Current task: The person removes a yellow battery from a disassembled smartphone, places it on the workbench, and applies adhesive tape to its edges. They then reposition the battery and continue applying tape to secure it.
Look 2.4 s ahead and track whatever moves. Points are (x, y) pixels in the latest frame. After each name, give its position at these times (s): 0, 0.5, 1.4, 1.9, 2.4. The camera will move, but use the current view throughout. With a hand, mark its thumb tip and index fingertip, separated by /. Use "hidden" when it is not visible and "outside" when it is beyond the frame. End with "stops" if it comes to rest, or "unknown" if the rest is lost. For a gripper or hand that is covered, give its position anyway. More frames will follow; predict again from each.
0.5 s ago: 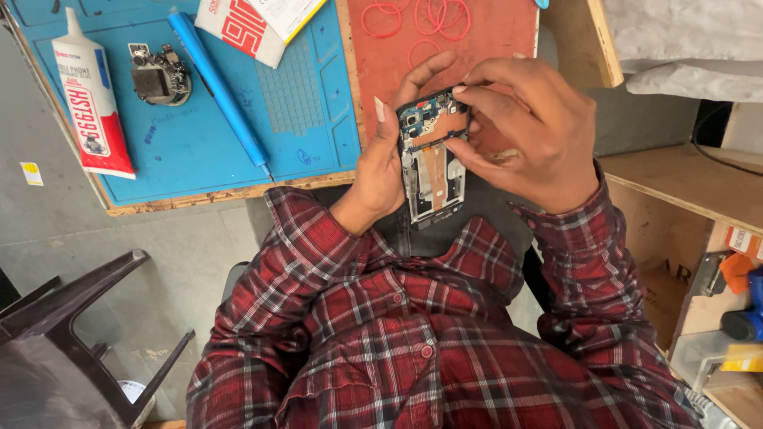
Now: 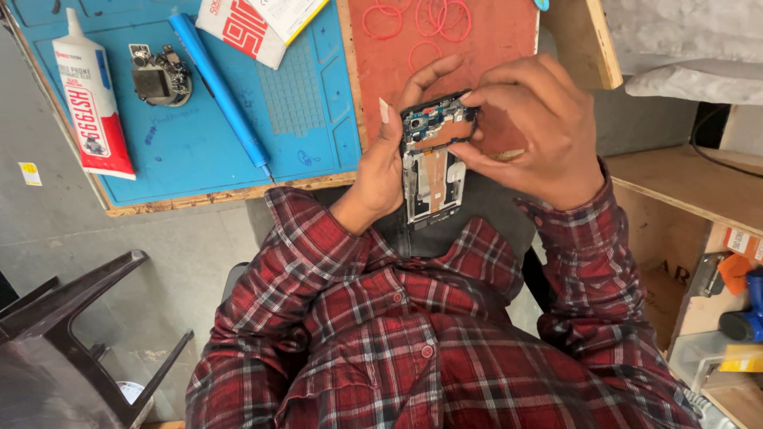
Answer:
disassembled smartphone frame: (435, 162) (432, 162) (422, 148) (420, 148) (327, 172)
phone motherboard with copper shield: (440, 125) (445, 129) (474, 96) (516, 46) (484, 54)
left hand: (374, 103)/(447, 67) (384, 102)/(453, 73) (359, 86)/(428, 59) (351, 93)/(418, 58) (236, 129)/(316, 96)
right hand: (453, 145)/(472, 99) (452, 143)/(470, 109) (481, 99)/(499, 92) (511, 57)/(530, 52) (505, 38)/(506, 13)

